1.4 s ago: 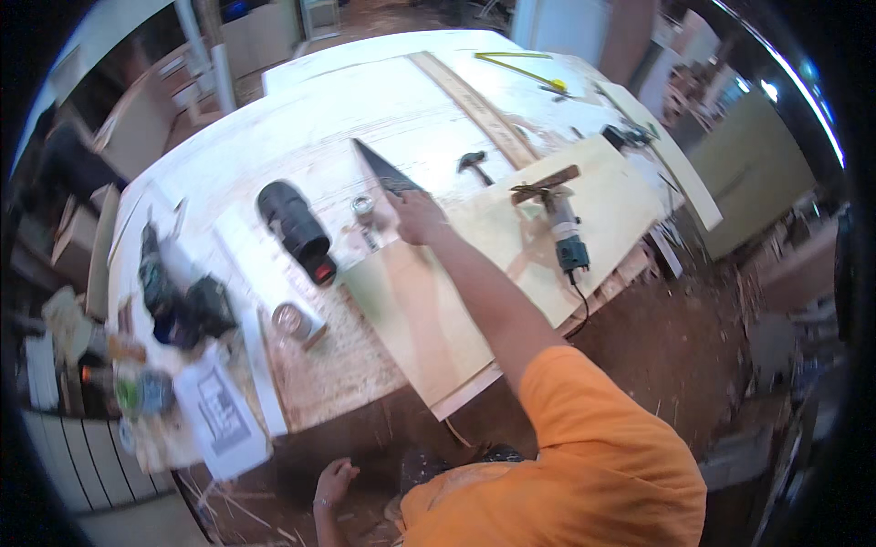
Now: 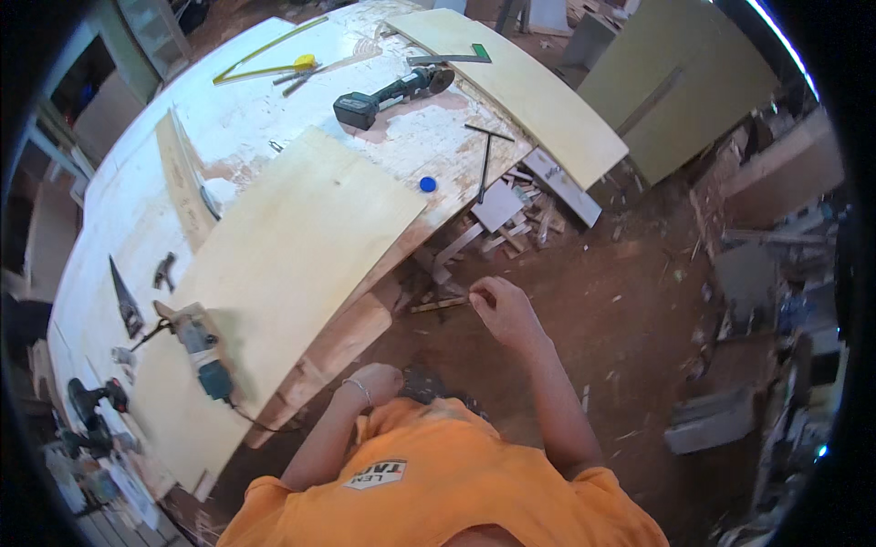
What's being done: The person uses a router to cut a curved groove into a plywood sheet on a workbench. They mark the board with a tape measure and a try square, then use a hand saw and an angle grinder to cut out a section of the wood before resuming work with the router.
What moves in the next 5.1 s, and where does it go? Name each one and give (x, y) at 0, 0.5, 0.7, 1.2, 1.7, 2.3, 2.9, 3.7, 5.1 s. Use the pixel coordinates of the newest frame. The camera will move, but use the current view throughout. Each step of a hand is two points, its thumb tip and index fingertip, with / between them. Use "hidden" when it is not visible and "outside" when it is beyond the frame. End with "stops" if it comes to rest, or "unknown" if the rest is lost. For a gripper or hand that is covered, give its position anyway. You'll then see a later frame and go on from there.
try square with green handle: (454, 57) (453, 62) (445, 50) (487, 46) (320, 366) (225, 522) (183, 497) (210, 500) (207, 500)
left hand: (399, 385)/(396, 386) (433, 379)/(432, 383) (513, 406)/(510, 410) (525, 392)/(526, 394) (454, 474)/(452, 470) (309, 520)/(307, 511) (186, 446)/(183, 433) unknown
right hand: (476, 296)/(478, 288) (478, 68)/(475, 56) (455, 52)/(455, 39) (483, 54)/(487, 54) (368, 345)/(337, 314) (285, 487)/(280, 474) (248, 503)/(259, 506) (227, 471)/(233, 485) (226, 475)/(232, 488)

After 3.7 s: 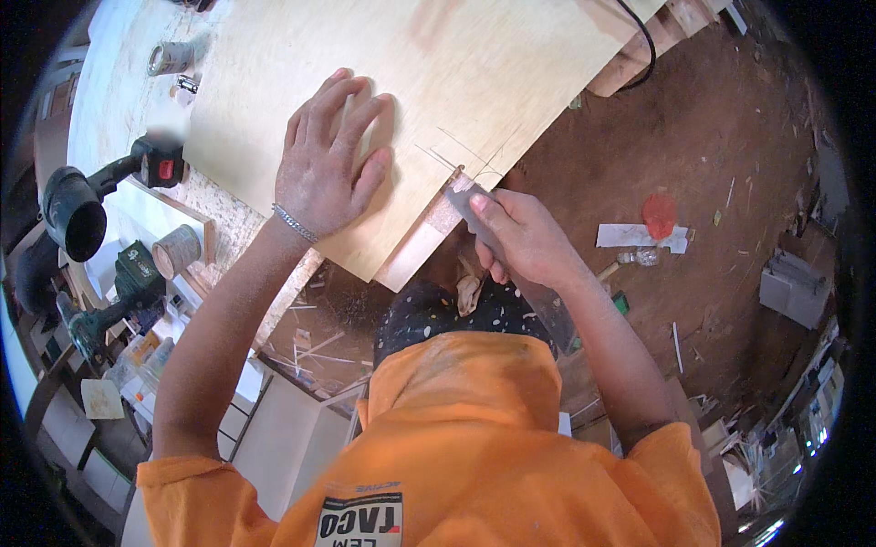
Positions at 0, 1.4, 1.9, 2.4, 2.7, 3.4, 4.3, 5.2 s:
try square with green handle: (523, 273) (503, 286) (504, 276) (521, 301) (523, 285) (515, 271) (577, 364) (595, 243)
right hand: (477, 197)/(478, 234) (471, 209)/(470, 244) (479, 200)/(479, 251) (484, 224)/(488, 258) (479, 211)/(485, 235) (467, 203)/(479, 235) (582, 231)/(567, 273) (546, 235)/(552, 229)

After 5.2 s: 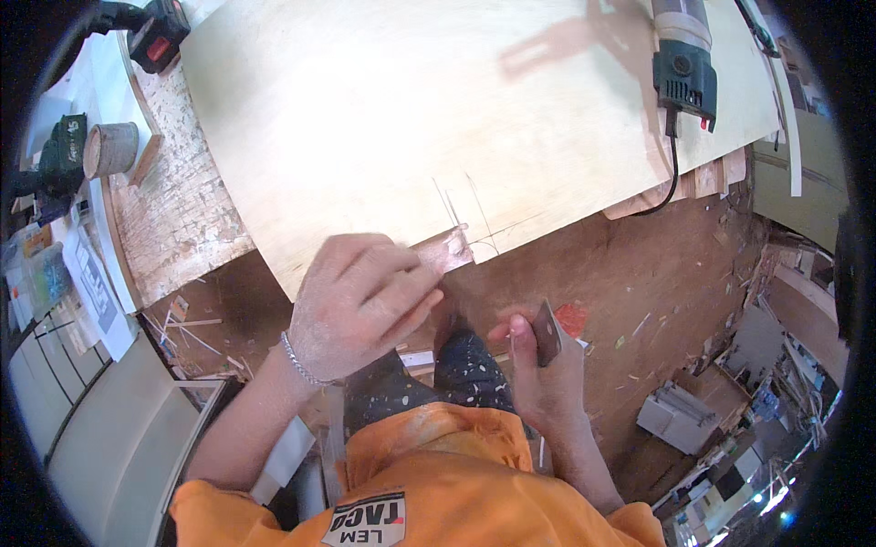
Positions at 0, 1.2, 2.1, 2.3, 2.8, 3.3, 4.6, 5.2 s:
try square with green handle: (550, 342) (306, 66) stops
teal cordless angle grinder: hidden hidden hidden hidden hidden (598, 536) (520, 425) (521, 416)
left hand: (422, 298)/(434, 263) (457, 86)/(402, 22) (533, 143)/(479, 101) (636, 190)/(608, 176) (802, 337)/(784, 303) (564, 450)/(558, 387) (322, 207)/(348, 192) (323, 203)/(348, 191)
right hand: (509, 320)/(510, 315) (782, 100)/(775, 98) unknown

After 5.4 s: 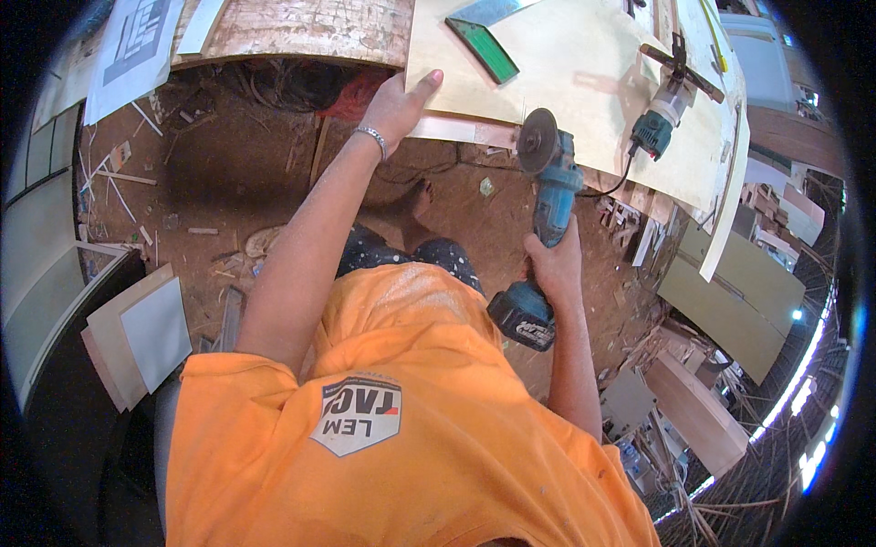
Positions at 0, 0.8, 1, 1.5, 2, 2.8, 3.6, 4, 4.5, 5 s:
teal cordless angle grinder: (550, 220) (552, 217) (554, 214) (553, 214) (553, 214) (550, 214) (551, 210) (549, 211) (550, 212) (585, 283)
left hand: (441, 73)/(431, 84) (442, 75)/(431, 84) (443, 73)/(432, 83) (441, 73)/(432, 83) (443, 72)/(432, 83) (441, 73)/(430, 84) (442, 73)/(432, 85) (442, 73)/(433, 85) (441, 72)/(431, 85) (459, 120)/(443, 94)
right hand: (531, 238)/(548, 220) (535, 235)/(552, 219) (535, 234)/(553, 215) (535, 234)/(554, 215) (534, 232)/(553, 214) (532, 230)/(551, 214) (533, 228)/(550, 212) (532, 230)/(551, 211) (530, 230)/(550, 213) (561, 287)/(589, 270)

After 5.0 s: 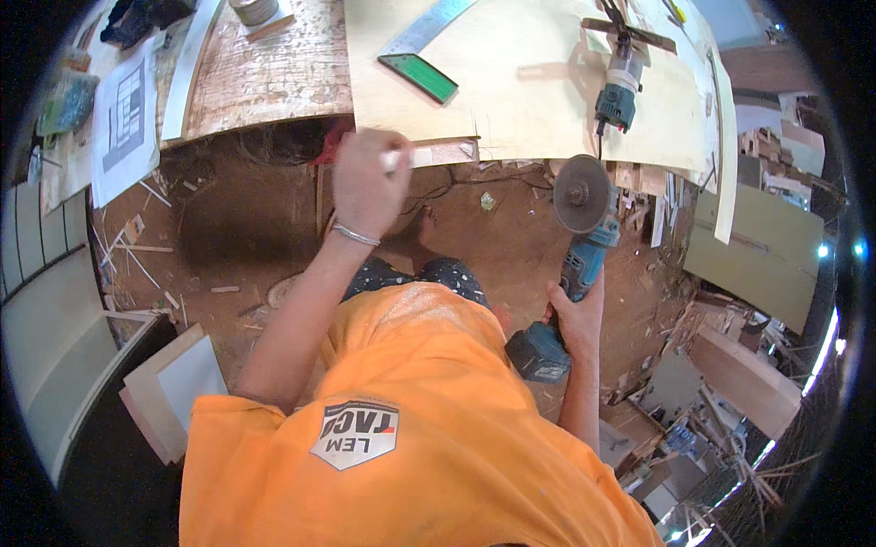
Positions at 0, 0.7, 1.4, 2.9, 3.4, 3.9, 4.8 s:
teal cordless angle grinder: (578, 273) (562, 308) (558, 315) (552, 310) (562, 291) (629, 280) (659, 91)
left hand: (412, 147)/(392, 126) (442, 170)/(440, 161) (455, 166)/(458, 154) (421, 210)/(435, 172) (354, 222)/(352, 208) (373, 271)/(332, 271) (610, 97)/(575, 65)
right hand: (553, 283)/(580, 260) (540, 311)/(560, 299) (535, 320)/(552, 311) (529, 312)/(543, 308) (536, 291)/(557, 285) (615, 268)/(624, 273) (655, 90)/(665, 89)

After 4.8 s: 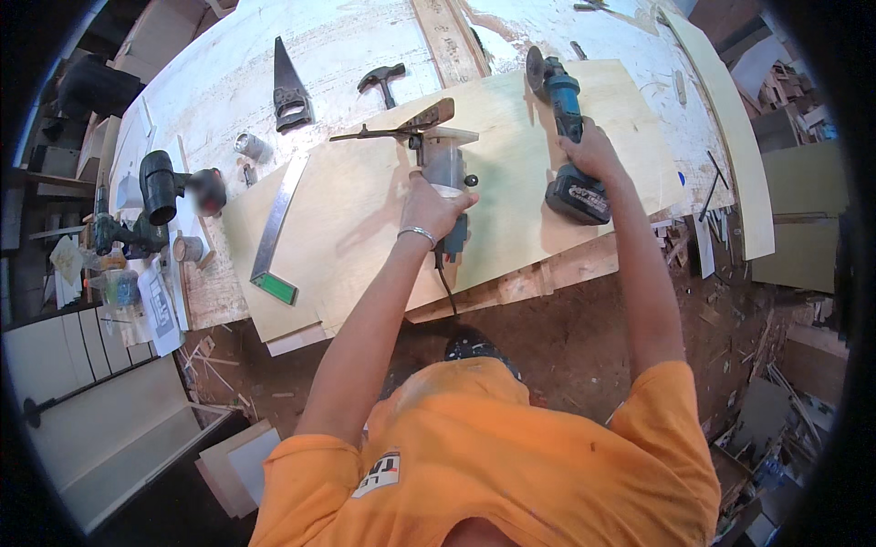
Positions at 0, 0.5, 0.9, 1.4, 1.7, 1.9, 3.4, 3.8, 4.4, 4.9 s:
trim router with wooden edge guide: (445, 185) (375, 303) (305, 404) (262, 461) (265, 484) (267, 488) (256, 454) (254, 450) (275, 451) (284, 414)
left hand: (472, 198)/(428, 180) (404, 324)/(396, 257) (256, 365)/(278, 324) unknown
right hand: (563, 133)/(584, 119) (401, 356)/(390, 299) (345, 433)/(336, 381) (310, 495)/(280, 440) (321, 507)/(294, 467) (329, 508)/(295, 468) (304, 490)/(284, 454) (294, 482)/(293, 458) (317, 476)/(317, 444) (321, 452)/(305, 409)

